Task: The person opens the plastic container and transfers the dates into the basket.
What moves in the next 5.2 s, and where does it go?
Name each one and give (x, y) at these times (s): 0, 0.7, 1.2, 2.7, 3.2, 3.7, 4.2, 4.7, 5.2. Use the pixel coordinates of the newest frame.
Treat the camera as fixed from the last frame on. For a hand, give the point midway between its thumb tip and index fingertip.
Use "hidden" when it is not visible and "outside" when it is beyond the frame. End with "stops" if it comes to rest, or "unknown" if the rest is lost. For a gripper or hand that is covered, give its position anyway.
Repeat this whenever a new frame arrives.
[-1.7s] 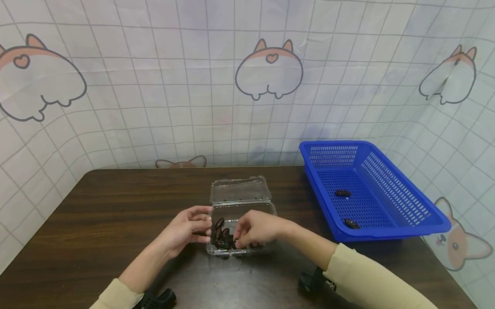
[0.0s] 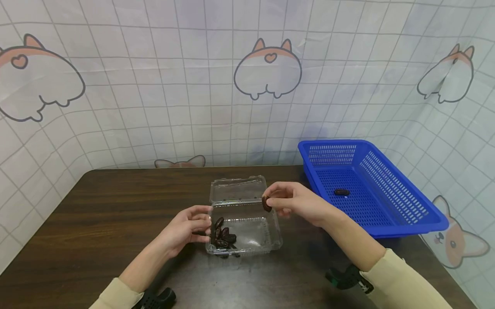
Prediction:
dark brown date: (266, 204) (301, 190) (319, 186) (339, 211) stops
right hand: (264, 199) (297, 185) (316, 183) (329, 186) (299, 188) (260, 209) (242, 217) (233, 222) (232, 227)

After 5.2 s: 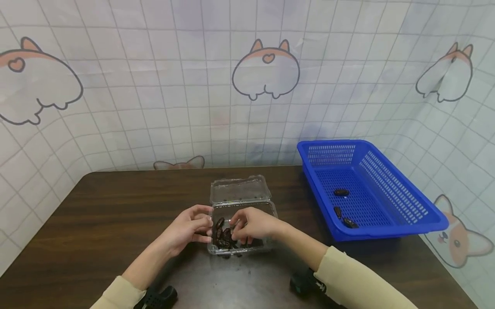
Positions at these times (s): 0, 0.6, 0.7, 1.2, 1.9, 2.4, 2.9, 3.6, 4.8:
dark brown date: (233, 238) (232, 236) (233, 235) (234, 222) (284, 196) (316, 183) (334, 181) (342, 183) hidden
right hand: (231, 229) (235, 234) (235, 234) (237, 222) (285, 198) (316, 186) (332, 185) (341, 186) (331, 186)

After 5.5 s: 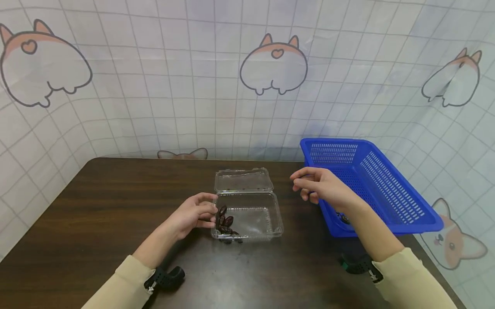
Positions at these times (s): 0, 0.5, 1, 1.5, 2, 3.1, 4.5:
dark brown date: (229, 221) (229, 221) (229, 221) (229, 221) (229, 221) (231, 218) (242, 202)
right hand: (290, 179) (261, 193) (246, 201) (236, 209) (233, 215) (232, 218) (241, 201)

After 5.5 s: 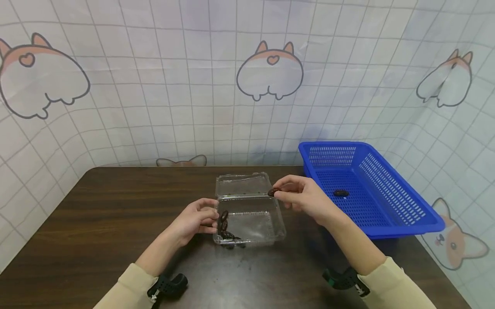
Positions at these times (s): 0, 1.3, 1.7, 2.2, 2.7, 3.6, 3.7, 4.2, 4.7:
dark brown date: (274, 192) (327, 181) (338, 183) (345, 189) (348, 190) hidden hidden hidden hidden
right hand: (273, 190) (325, 180) (335, 182) (341, 187) (343, 188) (307, 181) (301, 182) (272, 196) (251, 209)

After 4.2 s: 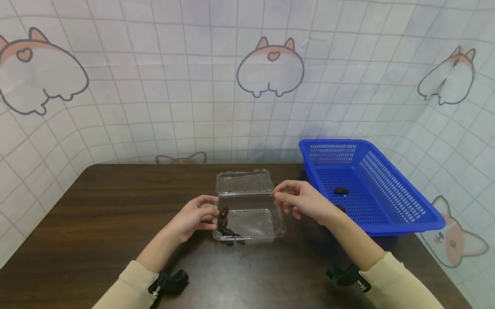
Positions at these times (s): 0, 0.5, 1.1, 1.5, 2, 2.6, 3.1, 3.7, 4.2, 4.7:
dark brown date: (236, 235) (236, 235) (236, 235) (236, 235) (237, 234) (241, 235) (246, 234) (247, 233) (238, 221) (238, 212)
right hand: (273, 193) (251, 206) (239, 220) (237, 225) (238, 232) (241, 233) (246, 232) (246, 232) (238, 217) (238, 206)

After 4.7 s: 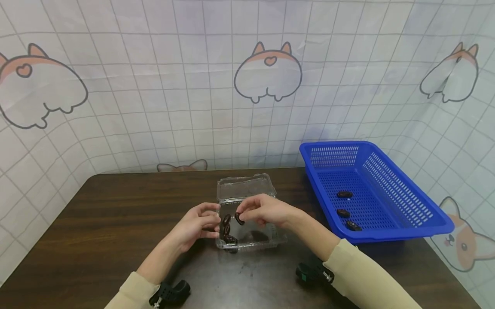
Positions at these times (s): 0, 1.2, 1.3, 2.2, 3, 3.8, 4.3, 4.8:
dark brown date: (239, 219) (265, 198) (268, 197) (299, 185) (327, 180) (340, 183) hidden hidden
right hand: (238, 213) (265, 194) (268, 193) (298, 183) (325, 177) (337, 179) (332, 178) (308, 179)

